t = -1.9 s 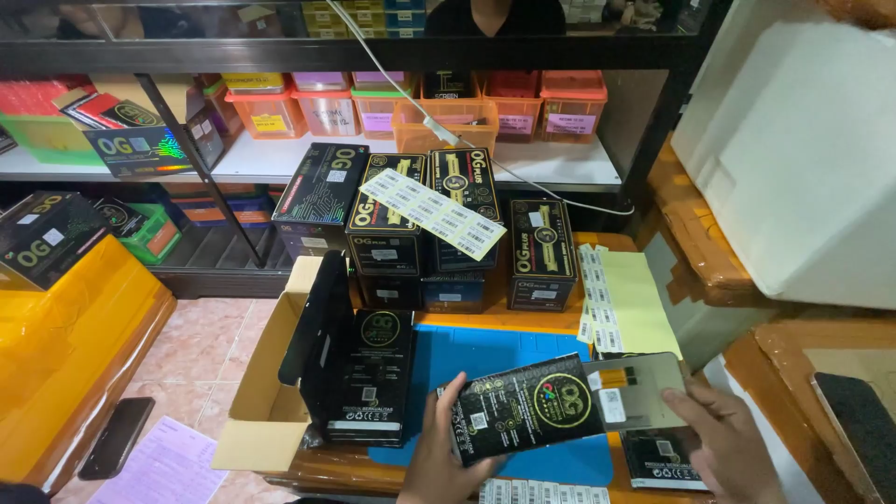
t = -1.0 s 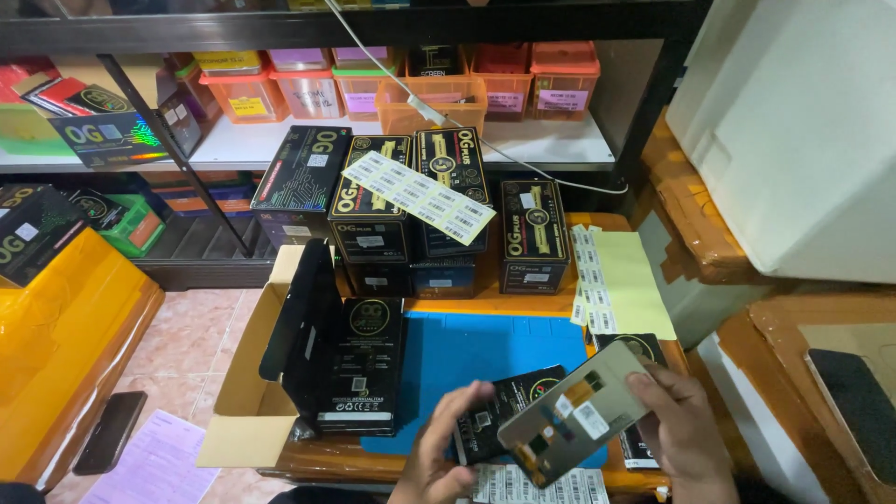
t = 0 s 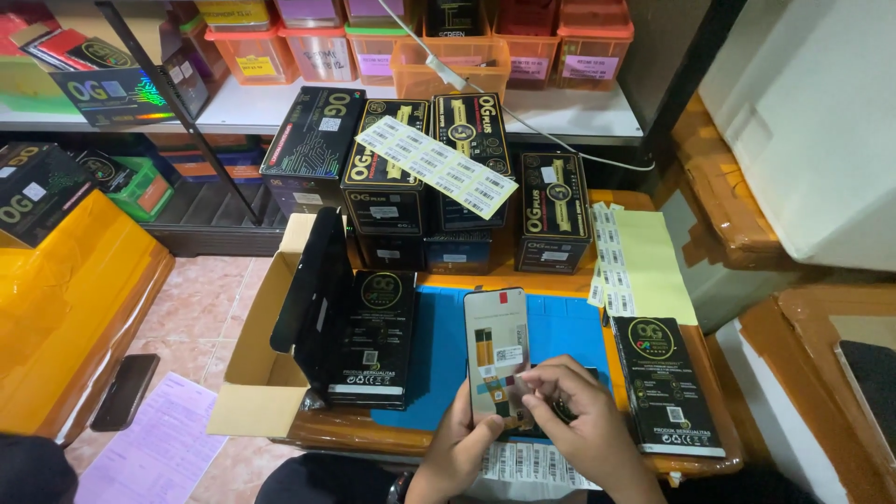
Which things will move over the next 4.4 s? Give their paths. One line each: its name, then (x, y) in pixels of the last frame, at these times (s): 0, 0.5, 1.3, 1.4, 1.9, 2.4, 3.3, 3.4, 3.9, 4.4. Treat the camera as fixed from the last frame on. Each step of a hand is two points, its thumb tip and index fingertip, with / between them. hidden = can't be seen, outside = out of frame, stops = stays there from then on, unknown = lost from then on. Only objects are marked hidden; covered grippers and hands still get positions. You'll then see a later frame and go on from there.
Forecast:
left hand: (501, 410)/(496, 364) (506, 412)/(510, 363) (513, 414)/(525, 370) (514, 416)/(522, 368) (515, 412)/(525, 376) (509, 407)/(511, 364) (507, 409)/(514, 363) (505, 408)/(515, 361) (483, 403)/(495, 351) (479, 408)/(497, 370)
right hand: (527, 398)/(518, 380) (525, 398)/(519, 385) (526, 397)/(523, 401) (524, 397)/(523, 400) (519, 401)/(519, 404) (512, 408)/(515, 409) (512, 408)/(508, 409) (509, 410)/(506, 410) (516, 414)/(507, 413) (513, 439)/(504, 425)

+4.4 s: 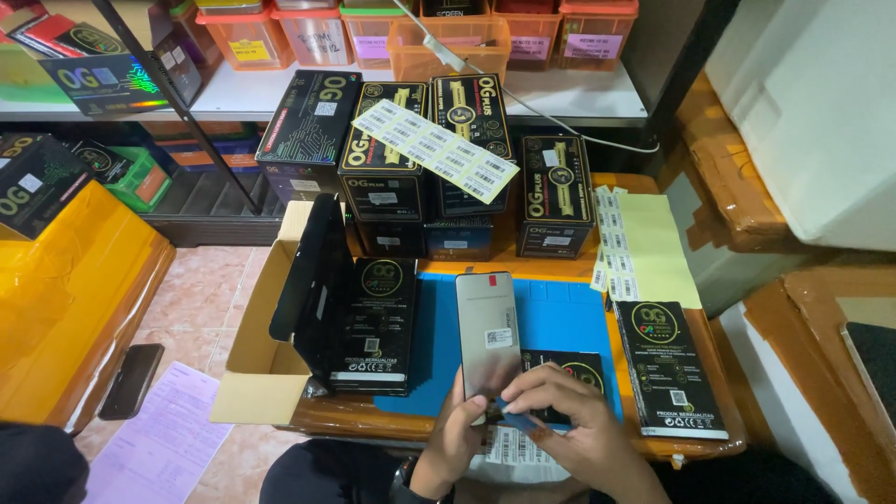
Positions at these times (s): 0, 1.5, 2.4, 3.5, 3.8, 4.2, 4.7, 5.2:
phone replacement screen: (490, 343) (487, 344) (489, 344) (494, 351) (495, 356) (494, 349) (496, 349) (512, 359)
left hand: (481, 393)/(499, 355) (491, 403)/(489, 347) (493, 400)/(490, 345) (501, 405)/(497, 355) (502, 414)/(496, 365) (497, 406)/(496, 362) (494, 402)/(492, 353) (509, 405)/(514, 357)
right hand: (515, 424)/(506, 411) (504, 459)/(493, 425) (502, 455)/(495, 424) (519, 421)/(541, 323) (515, 421)/(529, 327) (514, 405)/(520, 335) (516, 402)/(526, 332) (507, 396)/(548, 317)

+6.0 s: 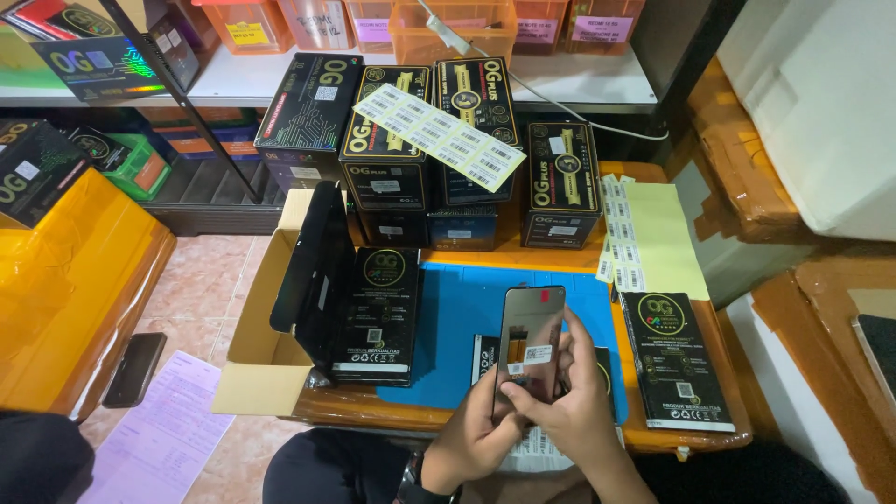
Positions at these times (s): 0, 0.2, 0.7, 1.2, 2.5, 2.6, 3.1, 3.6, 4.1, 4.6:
phone replacement screen: (528, 354) (519, 353) (483, 332) (484, 333) (491, 338) (491, 338) (492, 338) (490, 338) (489, 336) (484, 329)
left hand: (527, 401)/(538, 385) (515, 407)/(519, 352) (480, 374)/(479, 330) (483, 374)/(486, 331) (464, 363)/(500, 336) (464, 364)/(500, 338) (464, 363)/(500, 338) (470, 369)/(502, 335) (472, 371)/(497, 334) (467, 377)/(484, 332)
right hand: (509, 385)/(560, 305) (526, 374)/(559, 303) (497, 409)/(514, 321) (497, 395)/(515, 322) (528, 374)/(507, 353) (530, 375)/(507, 353) (530, 376)/(507, 353) (531, 376)/(511, 355) (532, 379)/(509, 353) (508, 395)/(503, 354)

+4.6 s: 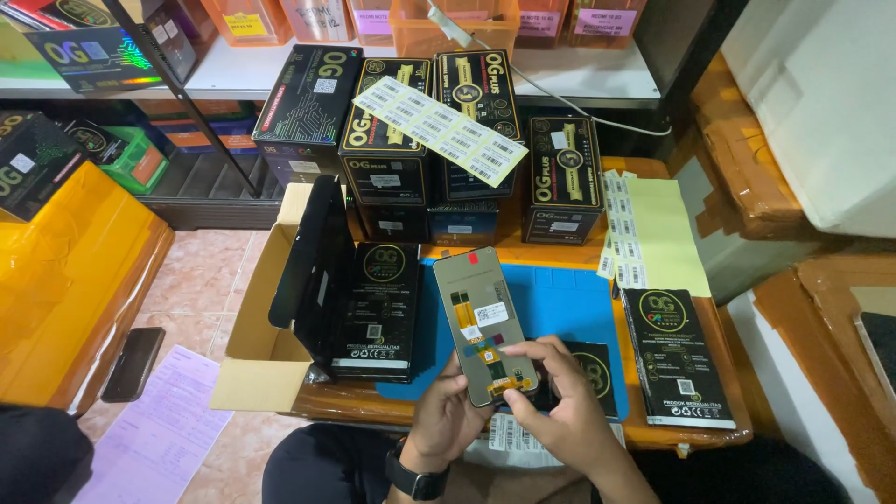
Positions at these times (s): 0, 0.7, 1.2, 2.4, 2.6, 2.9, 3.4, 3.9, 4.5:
phone replacement screen: (484, 326) (486, 326) (485, 326) (480, 324) (478, 321) (483, 323) (483, 335) (514, 376) (547, 404)
left hand: (467, 374)/(484, 329) (471, 377)/(485, 327) (468, 375)/(487, 331) (472, 370)/(486, 324) (473, 367)/(480, 326) (488, 368)/(464, 305) (488, 381)/(480, 312) (504, 401)/(505, 329) (519, 429)/(534, 350)
right hand: (508, 392)/(503, 351) (504, 400)/(504, 352) (494, 403)/(504, 351) (498, 403)/(521, 326) (515, 393)/(518, 339) (529, 387)/(514, 354) (515, 421)/(501, 425) (532, 408)/(516, 406) (600, 384)/(592, 385)

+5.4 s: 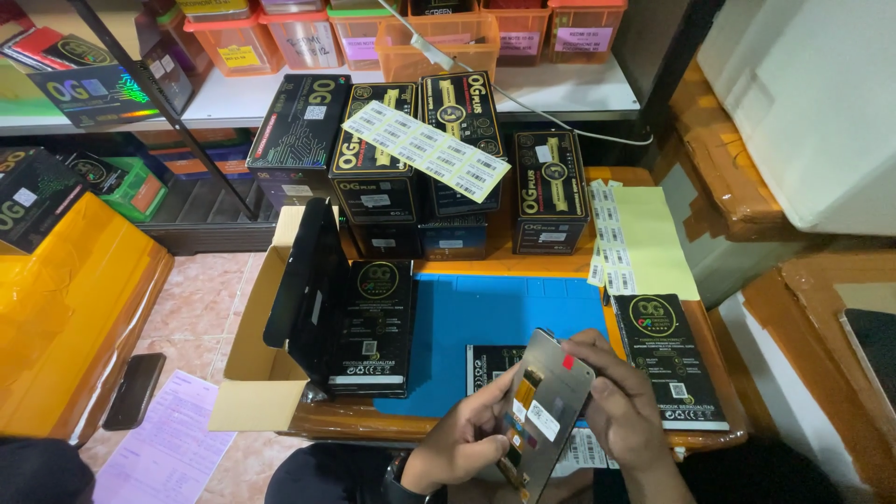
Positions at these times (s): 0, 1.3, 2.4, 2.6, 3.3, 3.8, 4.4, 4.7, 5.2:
phone replacement screen: (543, 414) (536, 354) (517, 397) (512, 414) (513, 421) (513, 414) (511, 418) (519, 391) (566, 353)
left hand: (513, 438)/(528, 361) (554, 436)/(540, 380) (525, 431)/(524, 421) (494, 412)/(490, 412) (450, 400)/(453, 382) (483, 409)/(452, 362) (454, 392)/(452, 377) (492, 405)/(456, 355) (505, 406)/(525, 390)
right hand: (596, 377)/(564, 347) (547, 358)/(534, 321) (529, 397)/(509, 337) (525, 412)/(502, 345) (521, 423)/(497, 354) (520, 406)/(504, 339) (518, 415)/(497, 345) (529, 389)/(528, 322) (577, 358)/(574, 317)

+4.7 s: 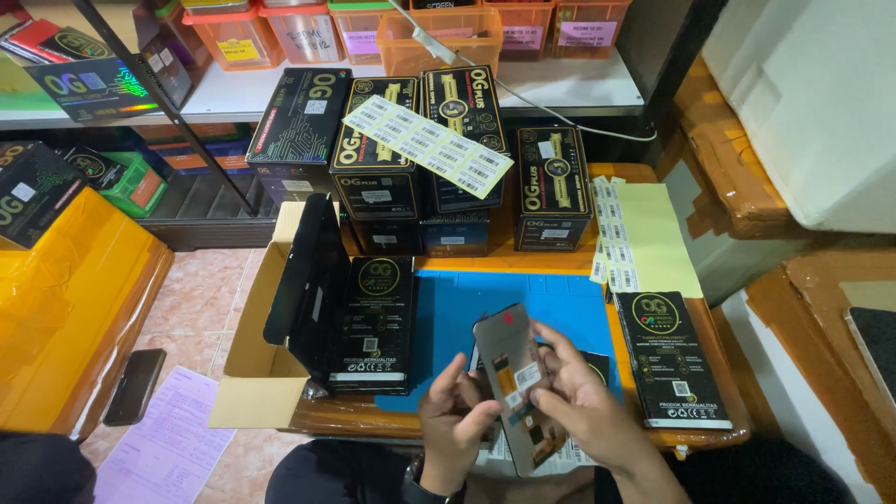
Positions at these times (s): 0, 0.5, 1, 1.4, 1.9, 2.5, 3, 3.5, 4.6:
phone replacement screen: (521, 388) (568, 350) (576, 351) (551, 327) (564, 338) (561, 344) (550, 330) (553, 323) (530, 330)
printed protective film: hidden hidden hidden (551, 327) (564, 338) (561, 344) (519, 360) (533, 432) (543, 375)
left hand: (494, 402)/(458, 352) (507, 403)/(527, 387) (509, 386)/(515, 366) (509, 381)/(510, 389) (516, 390)/(512, 395) (524, 397)/(528, 378) (518, 393)/(509, 387) (509, 385)/(492, 393) (462, 368)/(447, 327)
right hand: (532, 386)/(531, 319) (580, 355)/(577, 314) (635, 329)/(598, 289) (644, 319)/(629, 292) (647, 320)/(643, 310) (618, 333)/(625, 323) (505, 426)/(503, 410) outside (624, 366)/(624, 370)

